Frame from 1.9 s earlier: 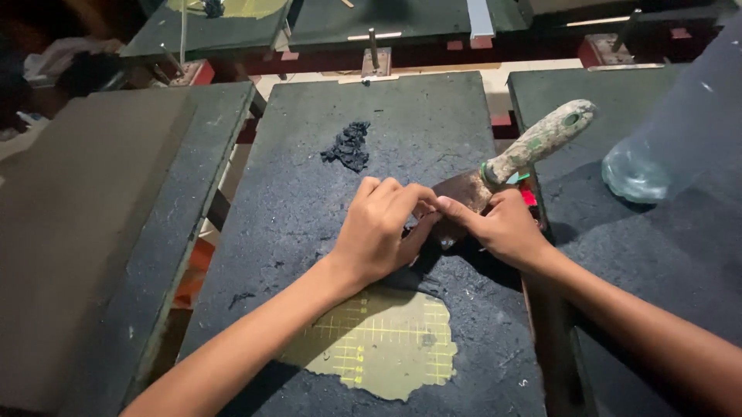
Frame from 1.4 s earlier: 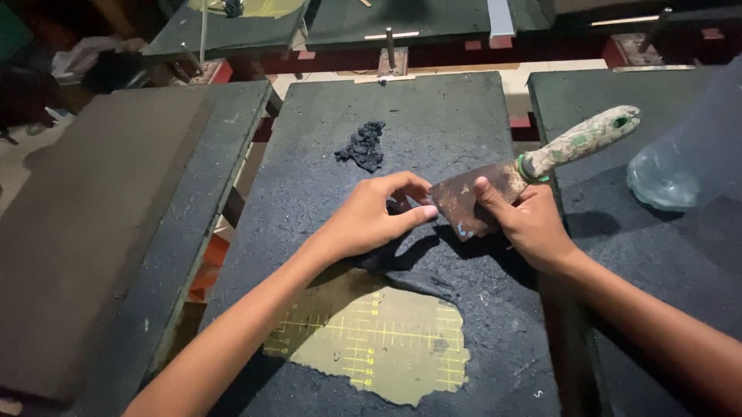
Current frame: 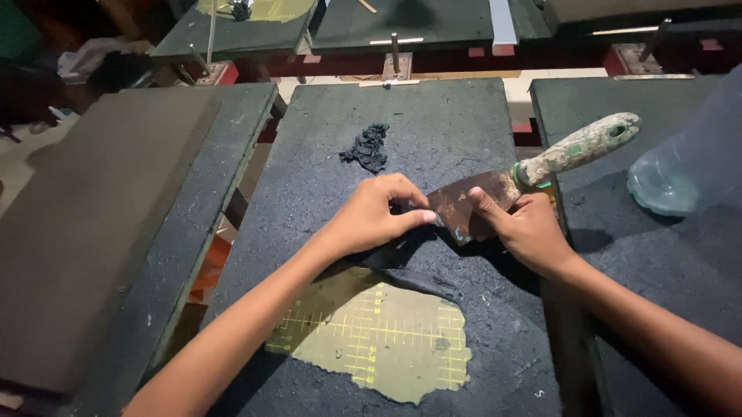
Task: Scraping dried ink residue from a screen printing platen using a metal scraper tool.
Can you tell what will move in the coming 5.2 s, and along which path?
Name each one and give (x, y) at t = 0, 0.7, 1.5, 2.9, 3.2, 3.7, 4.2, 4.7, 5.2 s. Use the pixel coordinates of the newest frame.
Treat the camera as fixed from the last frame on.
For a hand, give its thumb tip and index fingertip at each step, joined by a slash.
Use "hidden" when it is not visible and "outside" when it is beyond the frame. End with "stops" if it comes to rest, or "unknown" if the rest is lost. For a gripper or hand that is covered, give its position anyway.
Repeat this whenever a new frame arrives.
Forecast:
metal scraper with paint-crusted green handle: (533, 171) (524, 182) (527, 186) (565, 316) outside (400, 406) (406, 382) (450, 403) (393, 386)
left hand: (427, 219)/(430, 204) (358, 166)/(360, 163) (360, 163)/(363, 149) (393, 290)/(420, 241) (414, 291)/(419, 280) (414, 280)/(409, 279) (468, 297)/(442, 246) (476, 285)/(451, 263) (468, 271)/(463, 254)
right hand: (466, 187)/(482, 228) (450, 206)/(457, 216) (461, 212)/(471, 227) (462, 279)/(436, 270) (422, 372)/(406, 329) (398, 346)/(390, 324) (420, 333)/(414, 318) (469, 351)/(456, 327) (395, 328)/(393, 311)

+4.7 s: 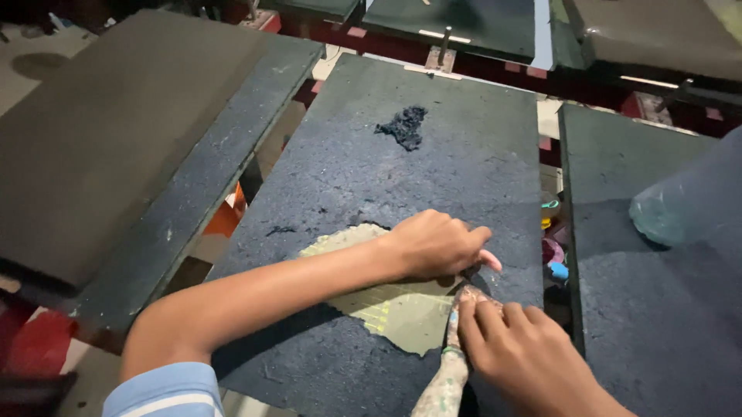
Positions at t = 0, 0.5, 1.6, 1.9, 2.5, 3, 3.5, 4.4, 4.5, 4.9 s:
metal scraper with paint-crusted green handle: (453, 361) (414, 332) (443, 337) (403, 316) (424, 315) (429, 316) (431, 317) (455, 373) (458, 376) (429, 336)
left hand: (492, 266)/(470, 244) (491, 250)/(488, 235) (493, 236)/(491, 219) (492, 233)/(489, 220) (493, 235)/(493, 216) (476, 224)/(507, 218) (472, 217)/(507, 212) (489, 177)/(491, 181) (494, 183)/(491, 177) (500, 241)/(472, 221)
right hand: (478, 320)/(471, 297) (423, 283)/(424, 268) (460, 294)/(452, 276) (415, 273)/(419, 256) (444, 281)/(436, 261) (441, 272)/(429, 259) (446, 278)/(430, 260) (437, 340)/(420, 319) (435, 337)/(415, 315) (434, 328)/(412, 304)

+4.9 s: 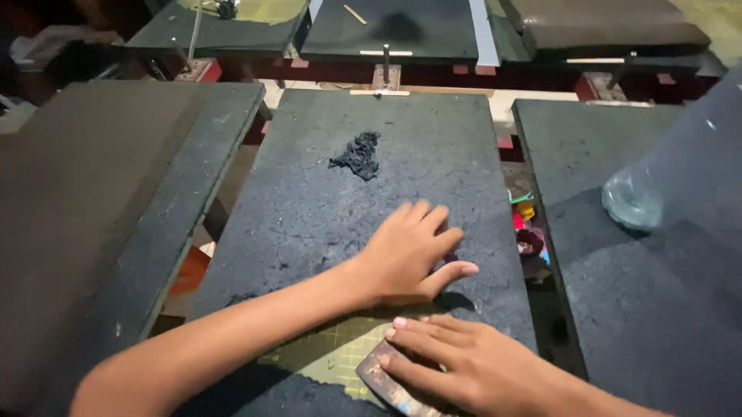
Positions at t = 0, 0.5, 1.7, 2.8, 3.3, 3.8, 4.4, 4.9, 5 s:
metal scraper with paint-crusted green handle: (412, 396) (403, 384) (436, 398) (419, 369) (440, 388) (462, 383) (468, 389) (452, 370) (465, 378)
left hand: (470, 269)/(439, 250) (459, 284)/(420, 283) (408, 278)/(401, 281) (411, 271)/(402, 272) (419, 271)/(407, 262) (417, 268)/(407, 263) (405, 262)/(411, 263) (412, 262)/(412, 258) (411, 259)/(414, 258)
right hand: (416, 385)/(387, 362) (418, 393)/(409, 368) (405, 361)/(384, 337) (404, 333)/(374, 315) (424, 354)/(390, 329) (445, 348)/(411, 325) (452, 350)/(417, 326) (434, 328)/(401, 308) (450, 332)/(415, 316)

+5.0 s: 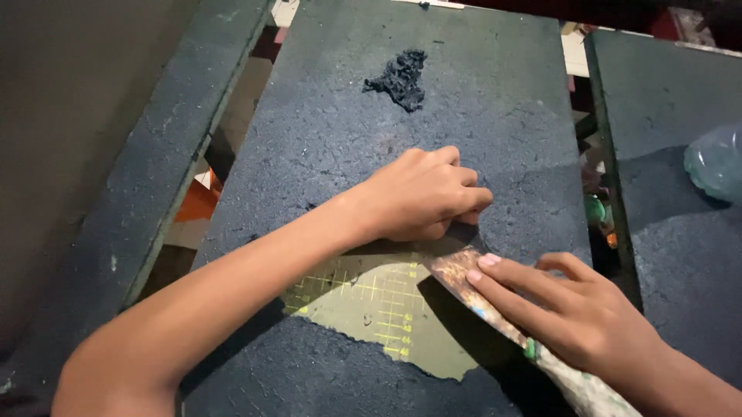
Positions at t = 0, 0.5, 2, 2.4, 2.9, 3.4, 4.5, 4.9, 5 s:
metal scraper with paint-crusted green handle: (536, 352) (516, 351) (685, 296) outside (486, 272) (425, 294) (464, 249) (462, 275) (443, 308)
left hand: (460, 208)/(463, 207) (467, 209)/(466, 204) (499, 244)/(495, 242) (500, 248)/(495, 238) (505, 179)/(512, 180) (506, 162)/(516, 217) (554, 174)/(590, 250) (569, 224)/(588, 284) (560, 261)/(589, 292)
right hand: (516, 297)/(475, 276) (501, 310)/(459, 276) (606, 252)/(619, 210) (703, 252)/(677, 300) (429, 311)/(501, 316) (430, 311)/(460, 310) (457, 282)/(481, 292) (449, 302)/(458, 297) (446, 323)/(451, 306)

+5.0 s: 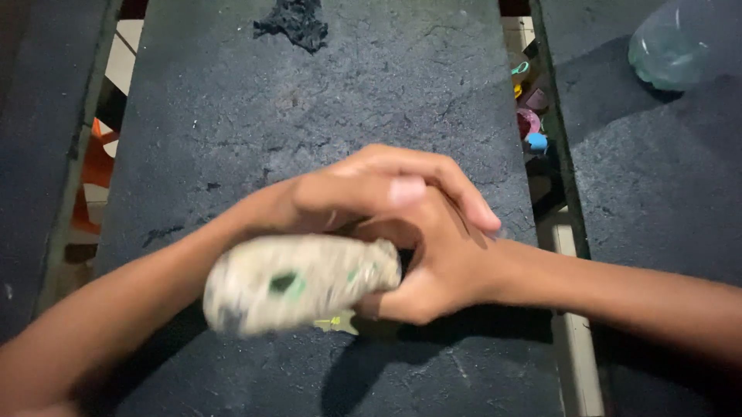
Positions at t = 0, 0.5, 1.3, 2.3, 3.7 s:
metal scraper with paint-crusted green handle: (348, 276) (362, 280) (382, 238) (325, 330) (344, 264)
left hand: (426, 209)/(487, 234) (461, 223)/(491, 249) (443, 163)/(489, 147) (285, 395)/(300, 315) (455, 310)/(431, 194)
right hand: (351, 292)/(359, 271) (372, 284)/(401, 283) (350, 268)/(367, 247) (414, 348)/(391, 270) (448, 116)/(470, 37)

